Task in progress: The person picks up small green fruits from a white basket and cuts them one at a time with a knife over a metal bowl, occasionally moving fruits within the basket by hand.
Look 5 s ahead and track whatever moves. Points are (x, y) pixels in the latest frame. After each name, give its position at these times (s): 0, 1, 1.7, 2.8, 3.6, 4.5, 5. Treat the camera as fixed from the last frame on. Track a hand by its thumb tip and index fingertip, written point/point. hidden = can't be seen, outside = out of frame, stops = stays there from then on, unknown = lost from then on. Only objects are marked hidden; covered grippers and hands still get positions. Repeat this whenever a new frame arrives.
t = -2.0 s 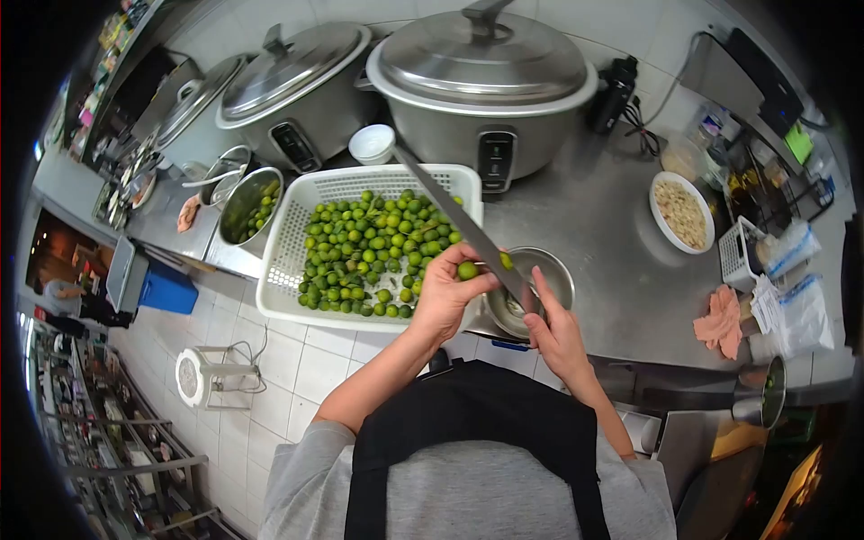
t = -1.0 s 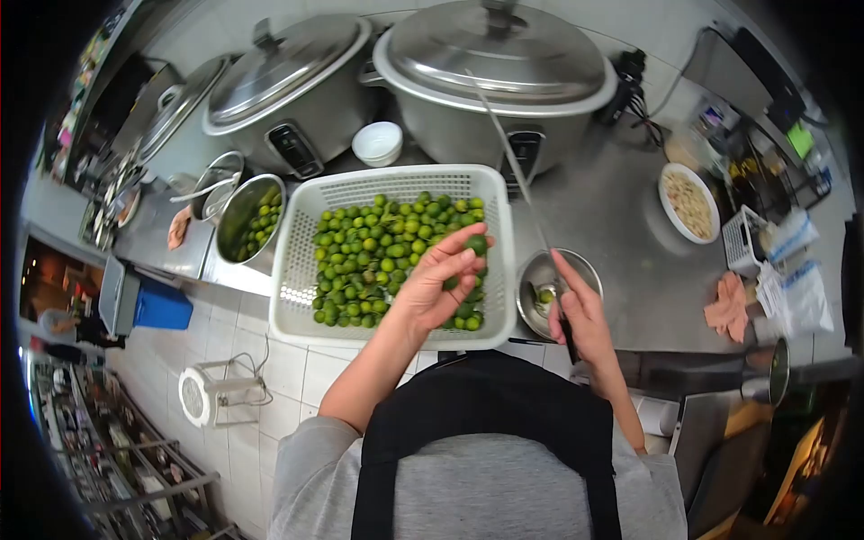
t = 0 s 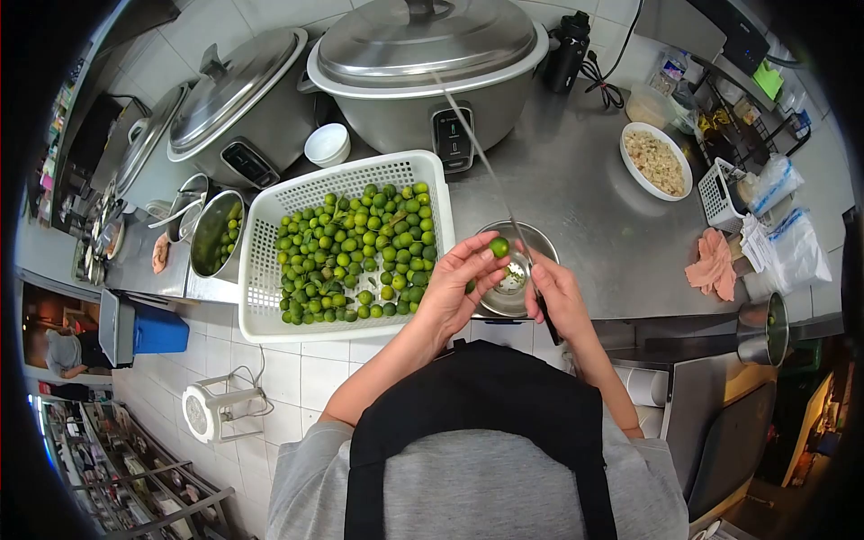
long kitchen knife with black handle: (505, 208) (459, 223) (489, 207) (460, 244) (473, 216) (502, 227) (503, 234)
small green citrus fruits: (494, 254) (488, 252) (468, 259) (475, 246) (331, 206) hidden hidden
left hand: (490, 249)/(493, 235) (480, 256)/(479, 243) (455, 241)/(477, 242) (462, 247)/(466, 242) (323, 205)/(331, 188) (323, 267)/(324, 238) (324, 249)/(322, 233)
right hand: (532, 267)/(520, 242) (509, 291)/(520, 247) (520, 285)/(515, 247) (510, 315)/(532, 264) (505, 284)/(507, 248) (524, 285)/(526, 256) (527, 292)/(528, 262)

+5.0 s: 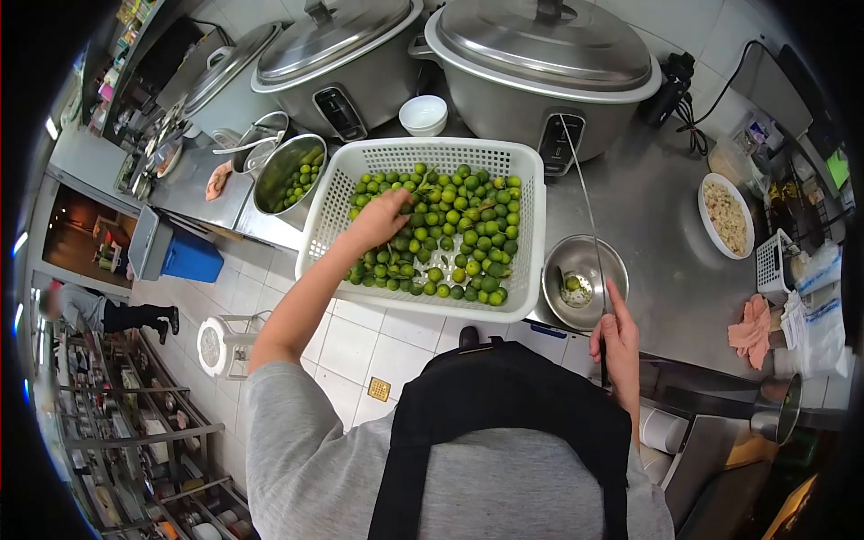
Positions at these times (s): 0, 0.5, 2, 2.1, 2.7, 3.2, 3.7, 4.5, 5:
long kitchen knife with black handle: (595, 248) (570, 232) (639, 238) (635, 240) (582, 227) (565, 225) (566, 260) (591, 241) (587, 239)
small green citrus fruits: (405, 207) (551, 265) (578, 265) (574, 263) (590, 269) (593, 265) (573, 245) hidden hidden
small green citrus fruits: hidden hidden hidden hidden hidden hidden hidden (473, 224) (516, 238)
left hand: (405, 216)/(407, 200) (548, 247)/(566, 243) (580, 263)/(584, 247) (575, 259)/(581, 243) (580, 266)/(592, 254) (586, 268)/(590, 255) (558, 238)/(565, 235) (474, 237)/(478, 219) (511, 241)/(515, 228)
right hand: (606, 310)/(609, 282) (587, 303)/(590, 260) (638, 306)/(642, 274) (635, 308)/(639, 275) (602, 309)/(607, 266) (593, 311)/(615, 266) (594, 332)/(623, 290) (607, 311)/(607, 286) (603, 312)/(606, 279)

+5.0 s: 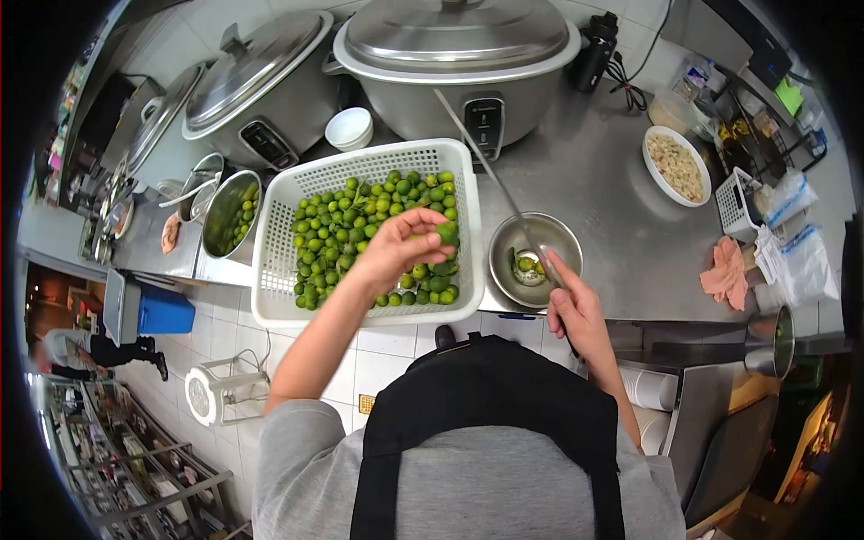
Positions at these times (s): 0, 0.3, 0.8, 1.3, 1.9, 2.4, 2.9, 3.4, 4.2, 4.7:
long kitchen knife with black handle: (520, 220) (459, 214) (548, 194) (463, 214) (495, 229) (529, 217) (492, 200) (482, 198) (491, 217) (527, 205)
small green citrus fruits: (445, 235) (511, 259) (519, 253) (521, 249) (506, 251) (414, 196) (485, 229) (519, 238) (503, 240) (272, 200)
left hand: (440, 239)/(444, 225) (507, 268)/(511, 247) (521, 255)/(526, 239) (518, 251)/(518, 240) (512, 257)/(511, 237) (428, 198)/(426, 199) (492, 243)/(496, 219) (523, 246)/(522, 227) (513, 249)/(509, 232) (255, 192)/(259, 176)
right hand: (551, 291)/(550, 257) (526, 303)/(535, 246) (567, 263)/(542, 239) (526, 294)/(545, 237) (541, 298)/(562, 252) (559, 282)/(557, 249) (541, 277)/(532, 239) (536, 284)/(551, 229) (537, 287)/(560, 240) (548, 270)/(555, 236)

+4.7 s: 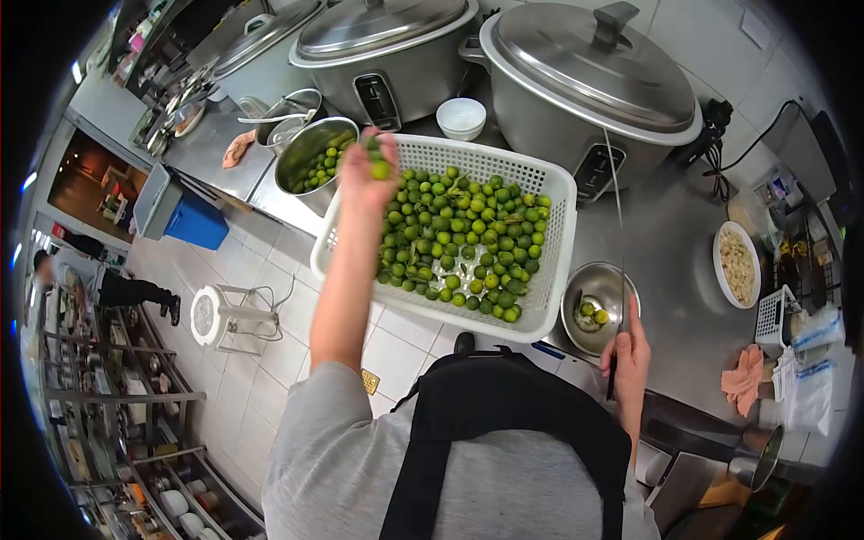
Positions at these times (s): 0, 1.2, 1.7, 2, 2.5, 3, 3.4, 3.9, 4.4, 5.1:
long kitchen knife with black handle: (622, 262) (622, 281) (619, 277) (617, 274) (597, 258) (578, 234) (595, 237) (584, 245) (589, 260) (591, 251)
small green citrus fruits: hidden hidden (449, 242) (450, 213) (547, 282) (588, 304) (588, 304) (606, 305) (584, 293) (496, 226)
left hand: (362, 144)/(371, 130) (470, 249)/(463, 227) (455, 255)/(459, 244) (458, 192)/(470, 196) (554, 258)/(564, 259) (597, 291)/(602, 287) (607, 295)/(608, 283) (612, 296)/(611, 286) (593, 281)/(597, 271) (499, 239)/(503, 222)
right hand: (623, 327)/(633, 297) (621, 344)/(632, 315) unknown

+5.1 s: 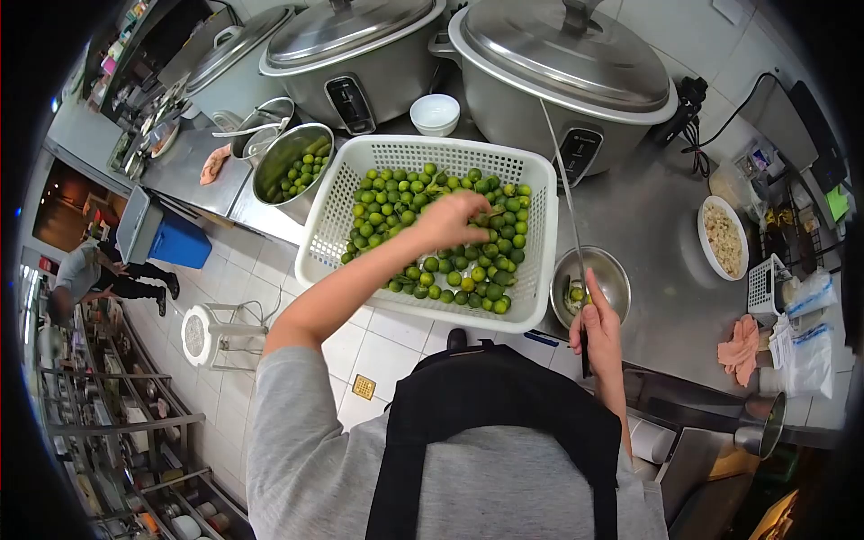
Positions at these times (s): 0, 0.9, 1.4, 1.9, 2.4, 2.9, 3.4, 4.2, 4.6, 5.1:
long kitchen knife with black handle: (575, 235) (601, 241) (607, 237) (572, 221) (562, 229) (576, 251) (587, 248) (559, 212) (554, 218) (566, 254)
small green citrus fruits: hidden hidden (557, 259) (592, 283) (597, 275) (591, 261) (589, 263) (586, 266) (595, 266) (580, 250)
left hand: (482, 231)/(484, 214) (298, 130)/(291, 126) (553, 231)/(574, 239) (589, 282)/(597, 267) (593, 275)/(595, 264) (584, 263)/(584, 252) (307, 152)/(294, 142) (581, 270)/(582, 257) (589, 264)/(590, 255) (567, 250)/(571, 242)
right hand: (587, 302)/(589, 272) (603, 299)/(603, 276) (616, 307)/(616, 269) (606, 321)/(617, 273) (597, 320)/(625, 272) (601, 325)/(624, 287) (602, 310)/(612, 276) (589, 311)/(607, 258) (594, 313)/(622, 267) (593, 326)/(616, 284)

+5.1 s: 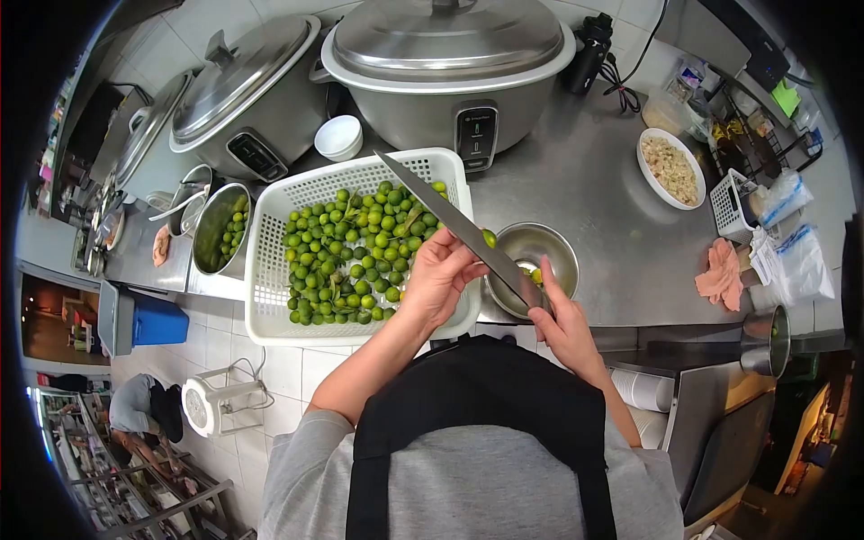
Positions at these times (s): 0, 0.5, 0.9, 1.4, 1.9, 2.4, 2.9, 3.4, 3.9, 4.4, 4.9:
long kitchen knife with black handle: (481, 244) (499, 223) (521, 228) (522, 230) (528, 223) (484, 205) (458, 217) (543, 200) (465, 219) (498, 245) (494, 224)
small green citrus fruits: (487, 239) (244, 191) hidden hidden hidden hidden hidden hidden hidden hidden hidden
small green citrus fruits: hidden hidden hidden (440, 305) (398, 241) (470, 264) (500, 266) (515, 265) (516, 262) (490, 237) (379, 192)
left hand: (473, 244)/(476, 234) (245, 197)/(236, 188) (361, 237)/(362, 211) (432, 318)/(448, 306) (389, 218)/(419, 212) (477, 247)/(488, 225) (512, 278)/(508, 254) (516, 257)/(519, 244) (519, 261)/(519, 250) (485, 232)/(489, 221) (377, 196)/(373, 185)
right hand: (528, 310)/(547, 259) (534, 289)/(543, 246) (546, 285)/(553, 251) (548, 296)/(553, 259) (554, 287)/(554, 251) (530, 293)/(534, 243) (523, 310)/(530, 251) (564, 276)/(542, 250) (529, 304)/(544, 249) (545, 314)/(563, 265) (534, 298)/(531, 256)

